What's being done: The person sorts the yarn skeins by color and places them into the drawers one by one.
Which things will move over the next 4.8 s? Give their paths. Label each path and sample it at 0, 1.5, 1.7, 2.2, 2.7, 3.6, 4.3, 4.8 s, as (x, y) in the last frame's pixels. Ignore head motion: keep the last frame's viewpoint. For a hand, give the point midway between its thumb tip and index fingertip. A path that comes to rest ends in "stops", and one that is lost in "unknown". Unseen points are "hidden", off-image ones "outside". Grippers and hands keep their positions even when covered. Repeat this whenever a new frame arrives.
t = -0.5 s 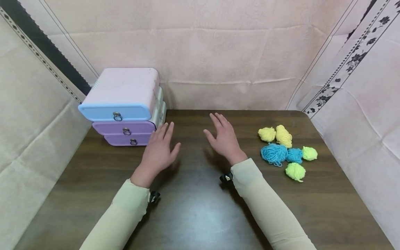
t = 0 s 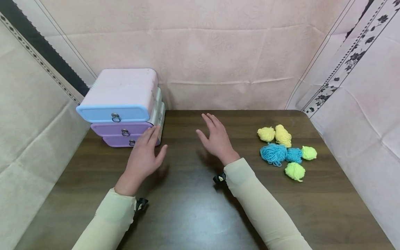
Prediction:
pastel three-drawer organizer: (124, 107) (124, 107) (124, 107) (124, 107) (124, 107) (124, 107) (131, 107) (137, 107)
light blue drawer with ring pull: (114, 114) (114, 114) (114, 114) (114, 114) (114, 114) (116, 113) (125, 113) (132, 113)
left hand: (162, 136) (117, 125) (111, 122) (95, 116) (84, 108) (84, 103) (93, 103) (101, 104)
right hand: (198, 123) (176, 118) (173, 118) (165, 116) (156, 113) (147, 108) (155, 107) (162, 108)

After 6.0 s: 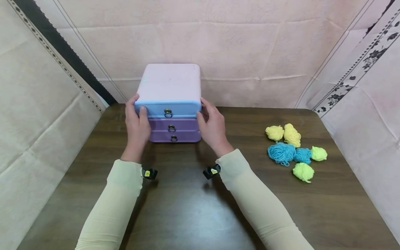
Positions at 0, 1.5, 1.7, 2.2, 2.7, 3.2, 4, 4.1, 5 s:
pastel three-drawer organizer: (171, 103) (188, 105) (189, 105) (194, 107) (199, 107) (211, 108) (223, 103) (222, 102) (221, 99)
light blue drawer with ring pull: (168, 109) (187, 112) (188, 113) (193, 114) (198, 115) (210, 116) (223, 108) (223, 108) (222, 104)
left hand: (139, 100) (158, 102) (160, 102) (165, 103) (170, 104) (182, 105) (196, 100) (196, 99) (196, 96)
right hand: (197, 105) (216, 107) (218, 108) (224, 109) (229, 111) (242, 112) (253, 104) (253, 104) (251, 101)

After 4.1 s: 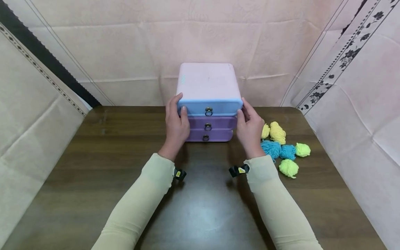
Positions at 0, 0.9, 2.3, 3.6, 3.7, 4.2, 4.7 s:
right hand: (238, 103) (237, 100) (210, 108) (209, 112) (209, 112) (209, 118) (211, 123)

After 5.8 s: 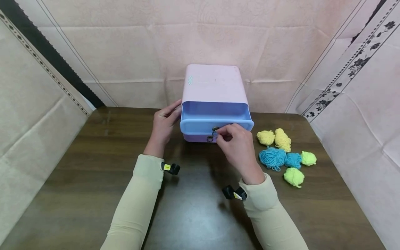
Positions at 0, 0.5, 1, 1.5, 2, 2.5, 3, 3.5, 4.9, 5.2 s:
large blue yarn skein: (273, 158) (273, 158) (273, 158) (273, 158) (273, 158) (270, 159) (268, 153) (269, 138) (260, 106) (252, 103)
right hand: (216, 134) (216, 136) (226, 142) (254, 141) (265, 143) (267, 151) (267, 146) (271, 130) (263, 96) (255, 94)

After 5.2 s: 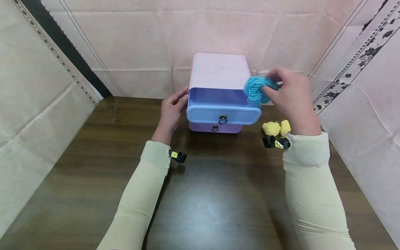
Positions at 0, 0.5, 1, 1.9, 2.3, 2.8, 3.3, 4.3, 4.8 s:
large blue yarn skein: (259, 90) (245, 94) (237, 97) (231, 102) stops
right hand: (262, 81) (249, 87) (242, 92) (247, 97) (260, 99) (273, 110) (278, 118) (287, 135) (292, 141)

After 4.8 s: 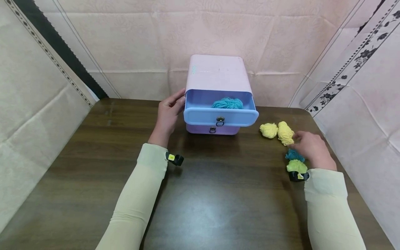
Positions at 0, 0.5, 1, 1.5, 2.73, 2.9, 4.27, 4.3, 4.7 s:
small blue yarn skein: (295, 155) (291, 153) (288, 151) (287, 143) (280, 124) (280, 119) (256, 97) (255, 97) (245, 97)
right hand: (289, 143) (287, 149) (285, 147) (282, 141) (278, 121) (279, 116) (256, 93) (255, 93) (245, 93)

